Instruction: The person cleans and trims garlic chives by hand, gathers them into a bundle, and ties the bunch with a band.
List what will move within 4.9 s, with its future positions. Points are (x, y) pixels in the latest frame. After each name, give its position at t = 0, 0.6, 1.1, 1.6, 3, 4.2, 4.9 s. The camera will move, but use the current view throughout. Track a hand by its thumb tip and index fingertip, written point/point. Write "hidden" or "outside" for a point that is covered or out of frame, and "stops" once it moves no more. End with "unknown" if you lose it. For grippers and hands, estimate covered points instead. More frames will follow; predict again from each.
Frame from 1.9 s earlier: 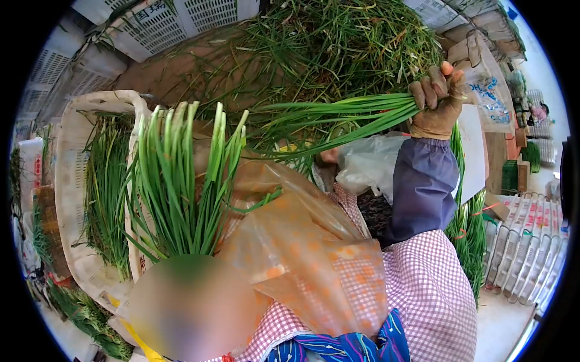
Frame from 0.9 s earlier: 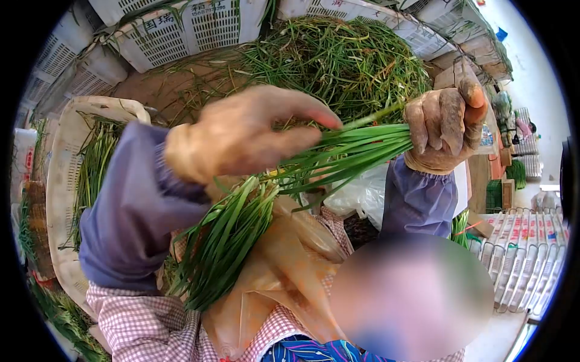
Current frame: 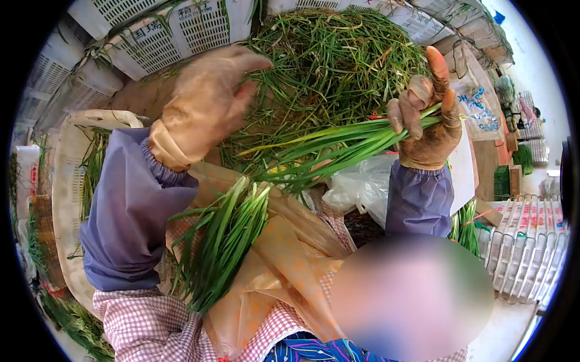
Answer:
large bunch of untrimmed garlic chives: (222, 240) (222, 240) (222, 240) (222, 240) (215, 229) (263, 211) (263, 211)
small bunch of cleaned garlic chives: (358, 143) (358, 156) (362, 149) (356, 156) (320, 175) (315, 155) (354, 129)
single garlic chive stalk: hidden hidden hidden hidden (284, 176) (295, 149) (251, 138)
left hand: (249, 77)/(264, 58) (326, 149)/(328, 136) (327, 126)/(325, 119) (300, 25)/(295, 25) (193, 205)/(207, 181) (295, 185)/(288, 165) (253, 166)/(265, 168)
right hand: (461, 99)/(424, 48) (460, 105)/(441, 58) (451, 111)/(423, 62) (345, 113)/(334, 85) (304, 143)/(298, 146) (294, 101)/(291, 108) (357, 84)/(358, 78)

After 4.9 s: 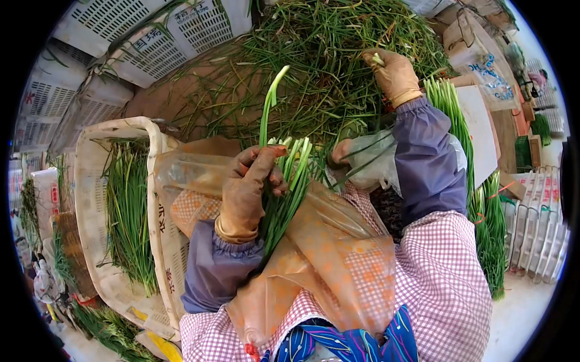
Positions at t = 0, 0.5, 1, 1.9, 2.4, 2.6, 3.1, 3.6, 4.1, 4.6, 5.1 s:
large bunch of untrimmed garlic chives: (286, 195) (286, 195) (286, 195) (278, 192) (239, 208) (241, 220) (231, 221) (237, 211) (236, 210) (228, 216) (225, 217)
small bunch of cleaned garlic chives: (370, 104) (324, 135) (321, 140) (352, 120) (320, 171) (328, 173) (351, 128) (379, 104) (358, 127) (323, 179) (329, 182)
single garlic chive stalk: (266, 122) (271, 127) (272, 133) hidden hidden hidden hidden hidden hidden hidden hidden
left hand: (271, 150)/(283, 150) (274, 154)/(279, 152) (277, 155)/(280, 154) (290, 187)/(256, 140) (220, 207)/(226, 178) (215, 218)/(216, 174) (197, 212)/(210, 183) (214, 210)/(219, 179) (218, 209)/(224, 182) (207, 213)/(215, 184) (203, 216)/(210, 188)
right hand: (365, 58)/(366, 53) (283, 102)/(284, 112) (281, 88)/(274, 99) (344, 92)/(341, 90) (273, 153)/(272, 161) (288, 146)/(285, 160) (369, 55)/(359, 62) (399, 37)/(392, 42) (377, 68)/(366, 69) (291, 141)/(289, 152) (292, 140)/(295, 154)

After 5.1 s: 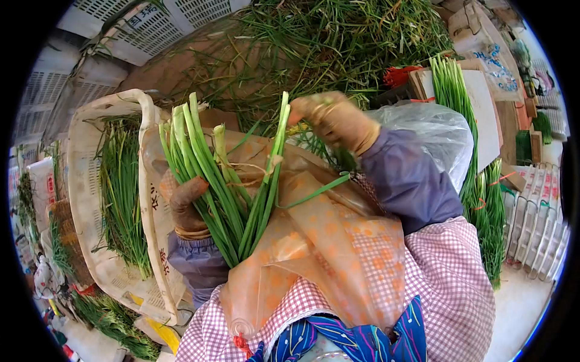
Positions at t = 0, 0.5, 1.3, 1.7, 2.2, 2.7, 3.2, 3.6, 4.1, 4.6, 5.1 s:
large bunch of untrimmed garlic chives: (219, 186) (212, 191) (210, 183) (215, 183) (222, 180) (209, 192) (227, 197) (230, 193) (226, 186) (218, 184) (217, 175)
small bunch of cleaned garlic chives: (333, 149) (352, 87) (324, 77) (282, 151) (297, 134) (288, 155) (275, 155) (297, 157) (338, 91) (311, 126) (340, 49)
left hand: (196, 185)/(204, 155) (193, 185)/(202, 156) (194, 179)/(203, 147) (206, 177)/(215, 139) (210, 174)/(211, 136) (198, 183)/(216, 146) (223, 201)/(238, 168) (233, 205)/(236, 166) (218, 191)/(230, 163) (210, 188)/(225, 162) (205, 167)/(218, 142)
right hand: (294, 103)/(297, 119) (410, 32)/(400, 31) (376, 13)/(363, 12) (247, 151)/(246, 140) (274, 128)/(257, 114) (261, 164)/(251, 159) (243, 167)/(243, 162) (260, 173)/(252, 162) (333, 35)/(334, 24) (287, 79)/(280, 84) (357, 10)/(351, 12)

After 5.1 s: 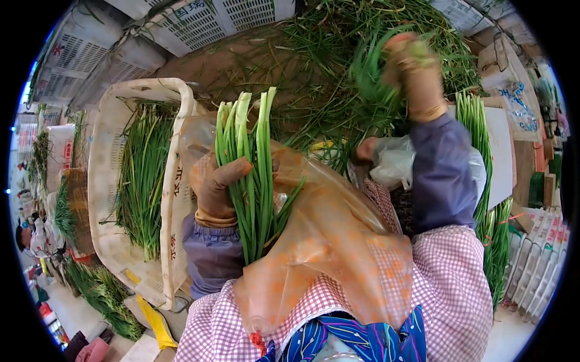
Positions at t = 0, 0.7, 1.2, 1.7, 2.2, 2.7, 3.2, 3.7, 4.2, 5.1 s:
large bunch of untrimmed garlic chives: (251, 172) (257, 178) (264, 177) (269, 179) (284, 185) (266, 178) (248, 177) (250, 173) (253, 170) (262, 170)
small bunch of cleaned garlic chives: (376, 77) (330, 157) (333, 153) (332, 153) (350, 127) (346, 157) (352, 131) (375, 107) (310, 155) (319, 163)
left hand: (243, 162)/(256, 143) (252, 162)/(255, 142) (258, 161)/(268, 141) (267, 156)/(275, 146) (286, 187)/(294, 162) (265, 176)/(270, 154) (248, 164)/(254, 148) (246, 156)/(260, 137) (257, 151)/(258, 139) (272, 151)/(264, 133)
right hand: (396, 44)/(390, 45) (301, 137)/(306, 140) (310, 131)/(292, 116) (307, 135)/(299, 128) (324, 82)/(326, 78) (327, 125)/(316, 117) (351, 77)/(342, 77) (388, 57)/(382, 62) (271, 133)/(271, 128) (282, 140)/(284, 139)

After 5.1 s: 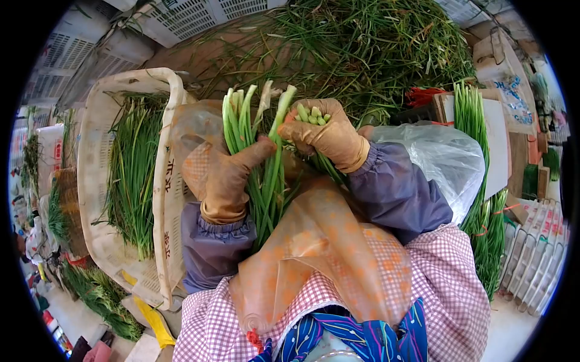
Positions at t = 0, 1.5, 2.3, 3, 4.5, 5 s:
small bunch of cleaned garlic chives: (322, 154) (329, 144) (357, 135) (367, 128) (310, 146) (314, 150)
left hand: (271, 141)/(261, 123) (279, 151)/(274, 129) (257, 145)/(264, 137) (262, 153)/(261, 139) (260, 140)/(261, 122) (245, 137)/(247, 126)
right hand: (281, 130)/(283, 128) (294, 105)/(297, 105) (345, 90)/(341, 87) (365, 64)/(371, 58) (261, 112)/(265, 101) (286, 115)/(286, 111)

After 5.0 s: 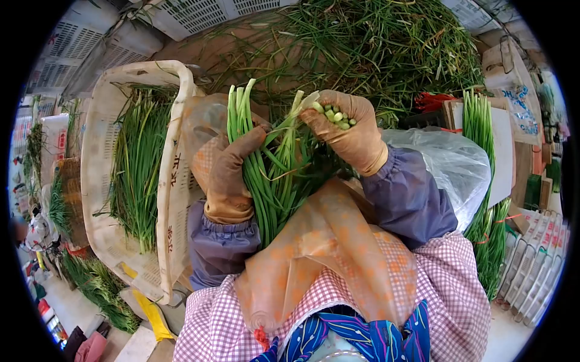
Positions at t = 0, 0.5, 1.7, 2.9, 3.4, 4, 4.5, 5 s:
large bunch of untrimmed garlic chives: (263, 167) (259, 170) (283, 172) (280, 166) (282, 164) (266, 171) (246, 168) (277, 156)
small bunch of cleaned garlic chives: (328, 152) (346, 135) (346, 149) (339, 158) (352, 146) (419, 103) (371, 136) (357, 144)
left hand: (258, 135)/(260, 124) (259, 142)/(258, 126) (295, 165)/(299, 140) (291, 157)/(286, 134) (299, 157)/(293, 136) (276, 148)/(272, 142) (263, 134)/(258, 119) (293, 128)/(295, 127)
right hand: (302, 115)/(301, 110) (347, 81)/(342, 73) (308, 137)/(304, 128) (299, 124)/(299, 120) (320, 95)/(318, 102) (423, 60)/(415, 59) (348, 106)/(342, 100) (326, 119)/(313, 105)

